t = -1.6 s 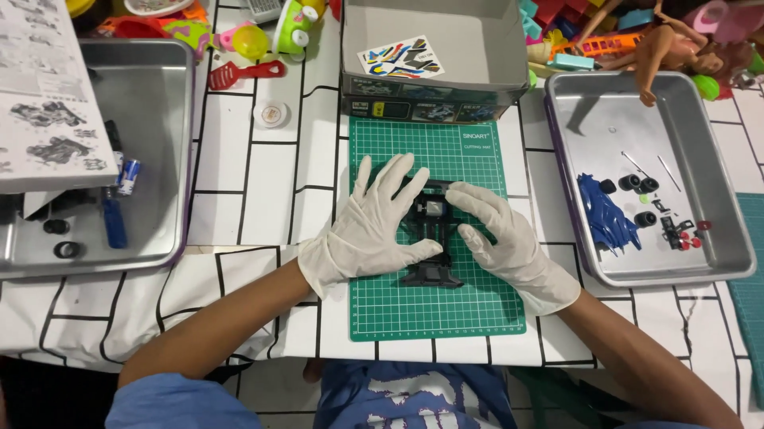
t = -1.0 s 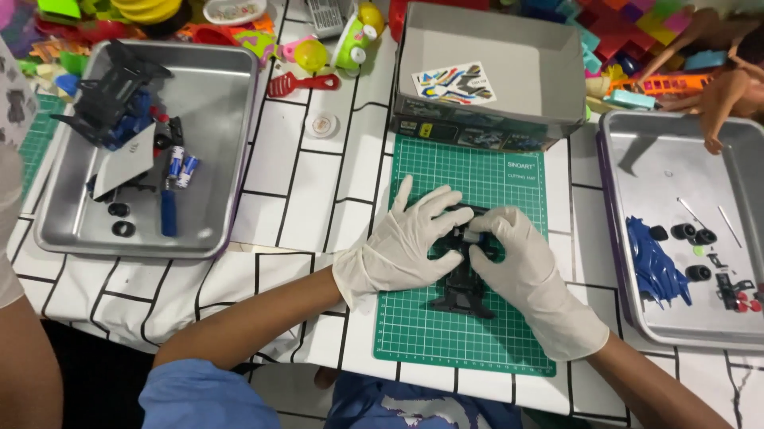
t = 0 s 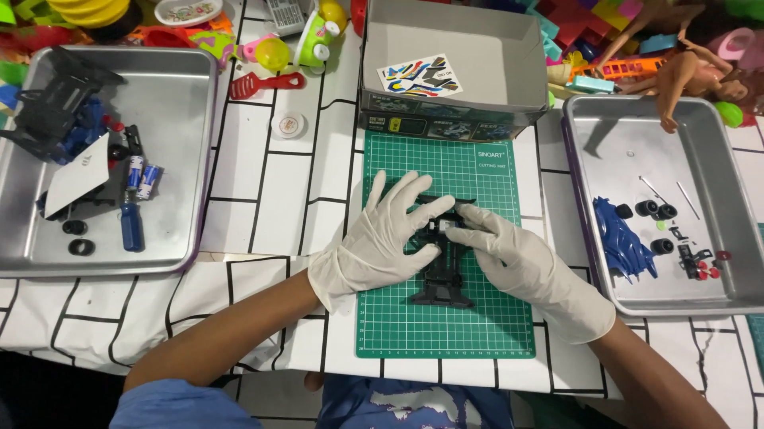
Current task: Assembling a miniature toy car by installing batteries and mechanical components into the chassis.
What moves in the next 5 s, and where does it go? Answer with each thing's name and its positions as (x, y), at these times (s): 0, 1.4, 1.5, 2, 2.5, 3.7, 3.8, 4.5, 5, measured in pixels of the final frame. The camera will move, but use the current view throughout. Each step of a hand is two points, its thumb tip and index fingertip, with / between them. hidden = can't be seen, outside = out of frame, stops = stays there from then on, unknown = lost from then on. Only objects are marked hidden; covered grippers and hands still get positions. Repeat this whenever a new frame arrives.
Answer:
blue car body shell: (622, 240) (622, 240) (622, 240) (622, 240) (629, 240) (636, 181) (616, 190) (613, 196) (613, 196)
left hand: (435, 247)/(455, 196) (426, 234)/(452, 226) (424, 237)/(450, 227) (433, 235)/(447, 186) (447, 238)/(437, 171) (452, 266)/(449, 189) (452, 266)/(449, 188) (452, 264)/(449, 187) (451, 256)/(447, 183)
right hand: (479, 247)/(448, 232) (481, 246)/(447, 240) (483, 244)/(447, 238) (647, 229)/(636, 195) (625, 274)/(633, 238) (646, 208)/(661, 194) (615, 210)/(637, 200) (708, 207)/(702, 209) (728, 237)/(699, 233)

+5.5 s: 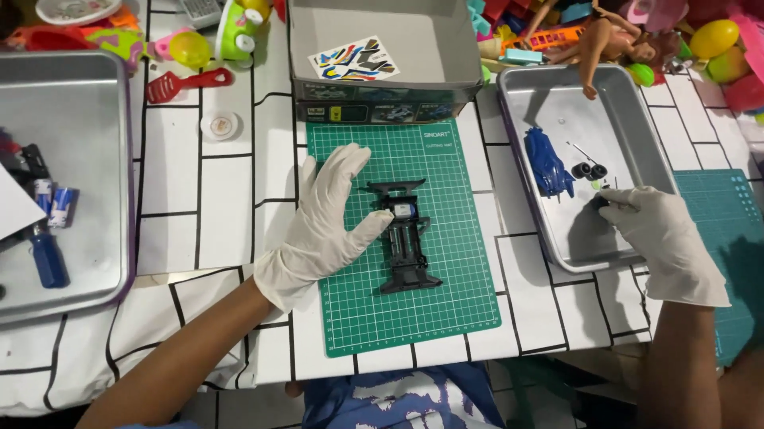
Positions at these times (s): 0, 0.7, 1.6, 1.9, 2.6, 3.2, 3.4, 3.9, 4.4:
black toy wheel: (602, 199) (394, 213) (378, 210) (374, 211) (376, 222) (382, 223) (381, 224) (526, 168) (570, 224)
thin metal axle: (616, 185) (412, 193) (387, 223) (383, 224) hidden hidden hidden hidden hidden
left hand: (386, 214)/(367, 154) (387, 221)/(393, 208) (382, 207)/(382, 194) (377, 204)/(384, 201) (377, 218)/(380, 207) (375, 222)/(376, 207) (376, 228)/(375, 215) (369, 215)/(343, 165) (387, 218)/(377, 172)
right hand: (608, 212)/(602, 200) (396, 217)/(397, 194) (408, 225)/(392, 214) (395, 222)/(380, 204) (414, 244)/(386, 222) (409, 235)/(385, 219) (409, 230)/(390, 212) (549, 193)/(533, 180) (594, 234)/(578, 223)

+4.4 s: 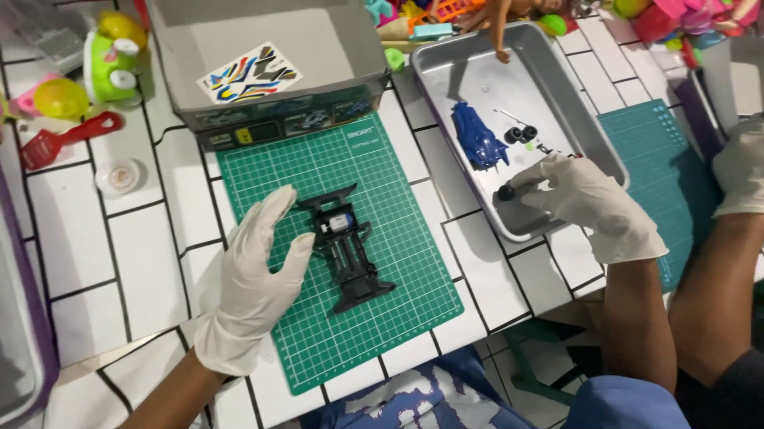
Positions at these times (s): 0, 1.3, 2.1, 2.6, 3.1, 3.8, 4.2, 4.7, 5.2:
black toy wheel: (506, 192) (512, 211) stops
left hand: (310, 237)/(286, 193) (283, 227)/(272, 195) (285, 228)/(273, 192) (287, 227)/(276, 199) (362, 252)/(355, 231) (345, 242)/(343, 258) (339, 239)/(325, 266) (346, 233)/(325, 268) (343, 262)/(356, 263)
right hand: (528, 197)/(512, 189) (595, 176)/(564, 162) (531, 173)/(518, 165) (502, 202)/(501, 185) (417, 234)/(402, 226) (368, 247)/(360, 223) (372, 259)/(363, 236) (372, 249)/(368, 237) (393, 246)/(370, 241)

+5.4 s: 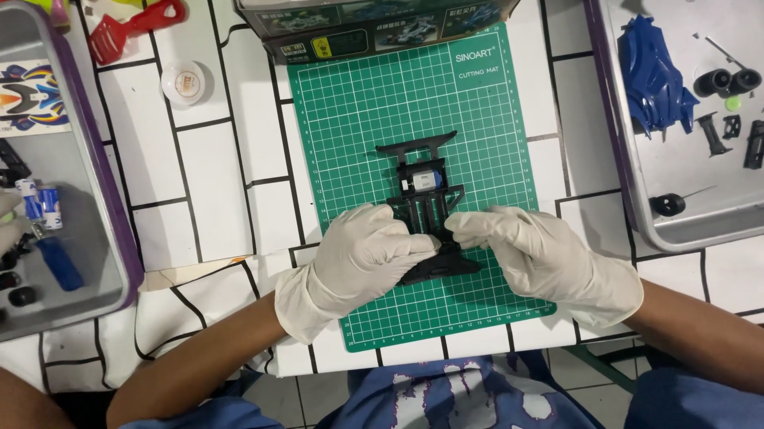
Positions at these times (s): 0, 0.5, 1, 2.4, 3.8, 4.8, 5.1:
blue and white AA battery: (50, 207) (50, 207) (50, 207) (50, 207) (50, 207) (64, 181) (75, 181)
left hand: (423, 235)/(433, 246) (424, 246)/(427, 249) (416, 242)/(429, 244) (418, 252)/(428, 255) (364, 228)/(376, 227) (64, 204)/(34, 198) (72, 182)/(48, 189)
right hand: (482, 228)/(456, 216) (480, 250)/(445, 236) (479, 261)/(446, 237) (483, 263)/(462, 228) (498, 231)/(480, 203) (510, 207)/(492, 196) (507, 210)/(489, 201)

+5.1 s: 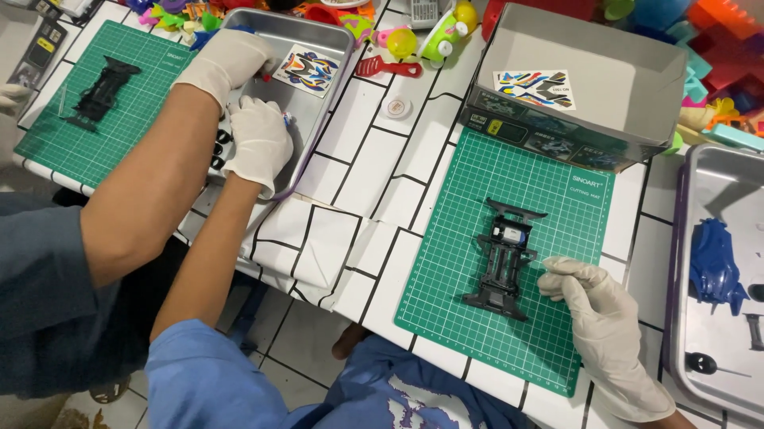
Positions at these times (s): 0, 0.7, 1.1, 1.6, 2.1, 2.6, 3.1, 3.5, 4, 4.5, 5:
blue and white AA battery: (288, 119) (340, 119) (516, 243) (568, 248) (531, 248) (515, 259) (511, 259) stops
blue and white AA battery: hidden (328, 131) (490, 239) (510, 218) (484, 199) (481, 215) stops
left hand: (287, 118)/(269, 115) (338, 135)/(347, 120) (494, 248)/(525, 226) (518, 226)/(551, 204) (505, 214)/(478, 207) (497, 259)/(477, 218) (495, 265)/(476, 214) stops
right hand: (566, 280)/(554, 269) (566, 280)/(554, 272) (562, 274)/(575, 255) (571, 243)/(588, 229) (527, 240)/(541, 225) (514, 250)/(525, 240) (509, 264)/(519, 242) (502, 264)/(517, 241) (503, 265)/(521, 240) (504, 264)/(519, 241) (522, 261)/(533, 237)

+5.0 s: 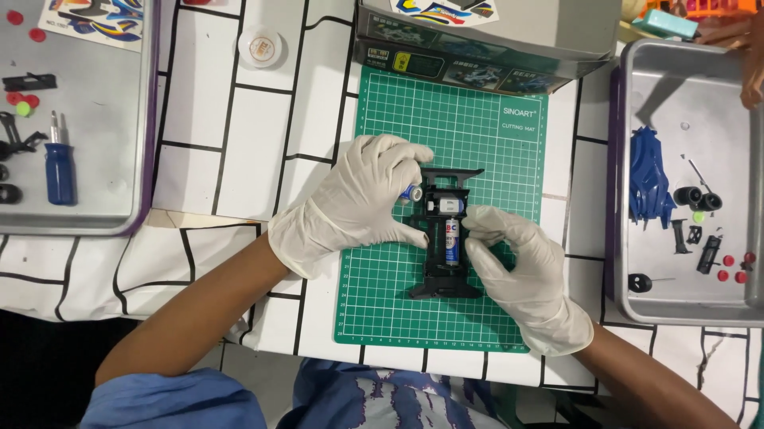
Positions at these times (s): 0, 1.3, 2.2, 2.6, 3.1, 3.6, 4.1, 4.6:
black toy car chassis: (446, 234) (449, 244) (440, 239) (443, 236) (443, 241) (425, 212) (436, 218) (441, 225)
blue and white AA battery: (451, 241) (451, 241) (451, 241) (451, 241) (449, 235) (432, 200) (439, 200) (448, 201)
blue and white AA battery: (411, 193) (485, 222) (437, 236) (437, 237) (436, 241) (427, 213) (445, 211) (461, 205)
left hand: (436, 254)/(407, 191) (420, 184)/(440, 146) (420, 193)/(415, 172) (422, 192)/(419, 172) (414, 178)/(408, 169) (376, 208)/(340, 218) (418, 193)/(407, 193) (467, 223)/(445, 211)
right hand: (466, 237)/(474, 210) (482, 224)/(484, 210) (439, 262)/(429, 255) (439, 283)/(429, 258) (434, 308)/(434, 254) (482, 240)/(480, 186) (499, 212)/(502, 178) (499, 186)/(504, 171)

